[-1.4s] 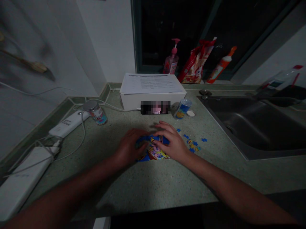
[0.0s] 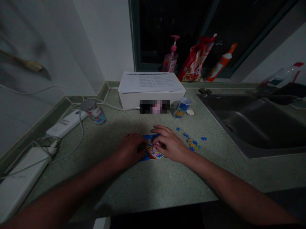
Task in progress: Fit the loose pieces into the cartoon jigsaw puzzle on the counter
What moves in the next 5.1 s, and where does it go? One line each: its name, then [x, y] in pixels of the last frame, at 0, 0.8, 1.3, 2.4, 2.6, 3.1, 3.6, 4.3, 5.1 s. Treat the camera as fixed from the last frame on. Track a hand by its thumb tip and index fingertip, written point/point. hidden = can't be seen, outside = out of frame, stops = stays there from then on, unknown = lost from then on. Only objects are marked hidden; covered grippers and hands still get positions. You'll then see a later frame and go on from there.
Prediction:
left hand: [143, 149]/[147, 146] [144, 150]/[148, 147] [140, 145]/[146, 144] [130, 124]/[130, 124] [131, 125]/[132, 125] stops
right hand: [155, 145]/[154, 145] [154, 147]/[153, 148] [152, 150]/[149, 149] [174, 124]/[169, 120] [184, 118]/[179, 116] [192, 122]/[189, 124] [189, 127]/[186, 130] [186, 136]/[185, 135] [188, 137]/[186, 137]

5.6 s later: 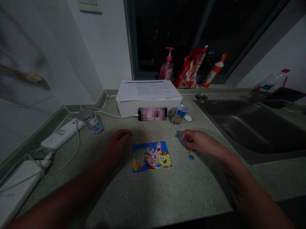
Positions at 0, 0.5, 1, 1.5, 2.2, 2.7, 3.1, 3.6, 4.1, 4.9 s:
blue puzzle piece: [182, 141] [169, 143] [151, 145] [148, 147] [149, 145] [155, 146] [151, 148] [150, 148] [150, 148] hidden
left hand: [130, 134]/[131, 134] [132, 136]/[133, 136] [141, 147]/[143, 148] [146, 155]/[150, 149] [146, 152]/[147, 150] [146, 152]/[147, 151] [146, 152]/[148, 152] [146, 152]/[150, 153] [147, 152]/[150, 153] [131, 135]/[133, 135]
right hand: [185, 142]/[182, 142] [171, 143]/[169, 144] [152, 147]/[151, 146] [147, 149]/[146, 145] [153, 145]/[150, 142] [159, 147]/[156, 148] [156, 152]/[154, 153] [155, 153]/[154, 153] [155, 153]/[154, 154] [156, 153]/[149, 150]

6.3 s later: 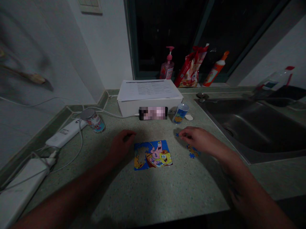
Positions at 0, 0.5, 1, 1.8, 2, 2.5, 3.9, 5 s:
yellow and blue patterned puzzle piece: [189, 146] [189, 146] [188, 147] [187, 147] [188, 145] [180, 142] [151, 151] [148, 150]
left hand: [133, 136]/[135, 135] [134, 135]/[135, 135] [133, 136]/[135, 135] [134, 136]/[135, 135] [133, 136]/[136, 135] [133, 136]/[135, 135] [147, 150]/[149, 152] [143, 149]/[146, 149]
right hand: [183, 138]/[178, 138] [193, 142]/[191, 144] [188, 150]/[189, 147] [189, 149]/[189, 147] [190, 149]/[188, 147] [182, 143]/[178, 143] [154, 152]/[151, 150] [155, 150]/[153, 149]

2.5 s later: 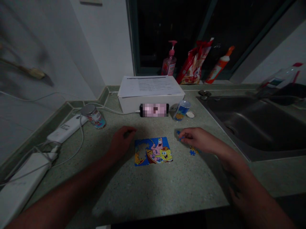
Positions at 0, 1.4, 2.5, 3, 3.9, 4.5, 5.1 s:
yellow and blue patterned puzzle piece: [181, 139] [151, 147] [149, 147] [149, 147] [146, 153] [140, 158] [141, 158]
left hand: [133, 132]/[135, 132] [147, 147]/[150, 148] [144, 145]/[146, 145] [144, 145]/[147, 146] [135, 136]/[139, 135] stops
right hand: [183, 140]/[178, 140] [154, 149]/[152, 146] [156, 146]/[153, 146] [155, 148]/[152, 145] [151, 153]/[149, 150] [146, 158]/[144, 156] [146, 158]/[144, 157]

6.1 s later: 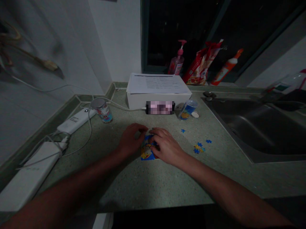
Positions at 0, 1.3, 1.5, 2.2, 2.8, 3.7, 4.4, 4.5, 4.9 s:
yellow and blue patterned puzzle piece: [149, 145] [149, 145] [149, 144] [150, 142] [150, 141] [154, 139] [152, 143] [152, 145] [152, 148]
left hand: [142, 133]/[147, 131] [142, 133]/[147, 132] [142, 133]/[147, 132] [142, 133]/[147, 131] [142, 132]/[147, 131] [151, 138]/[151, 137] [148, 142]/[152, 142] [148, 144]/[152, 144] [148, 147]/[152, 148]
right hand: [152, 146]/[150, 145] [152, 145]/[150, 144] [152, 145]/[150, 143] [153, 143]/[150, 141] [151, 143]/[149, 141] [156, 142]/[156, 140] [157, 145]/[153, 143] [157, 145]/[153, 145] [157, 149]/[155, 150]

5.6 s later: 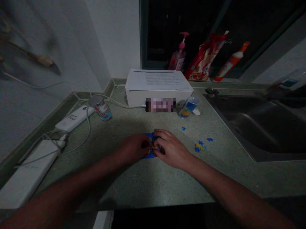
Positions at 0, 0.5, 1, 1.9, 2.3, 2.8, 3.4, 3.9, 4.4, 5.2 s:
left hand: [148, 148]/[149, 148] [148, 148]/[150, 148] [141, 125]/[142, 127] [139, 123]/[140, 124] [137, 121]/[138, 123] [134, 118]/[137, 122] [136, 119]/[138, 122] stops
right hand: [155, 150]/[155, 149] [155, 150]/[155, 149] [155, 148]/[154, 151] [156, 149]/[148, 150] [167, 139]/[158, 140] [210, 120]/[201, 119] [202, 124]/[198, 124] [201, 143]/[199, 142] [199, 143]/[195, 143] [193, 143]/[192, 141]

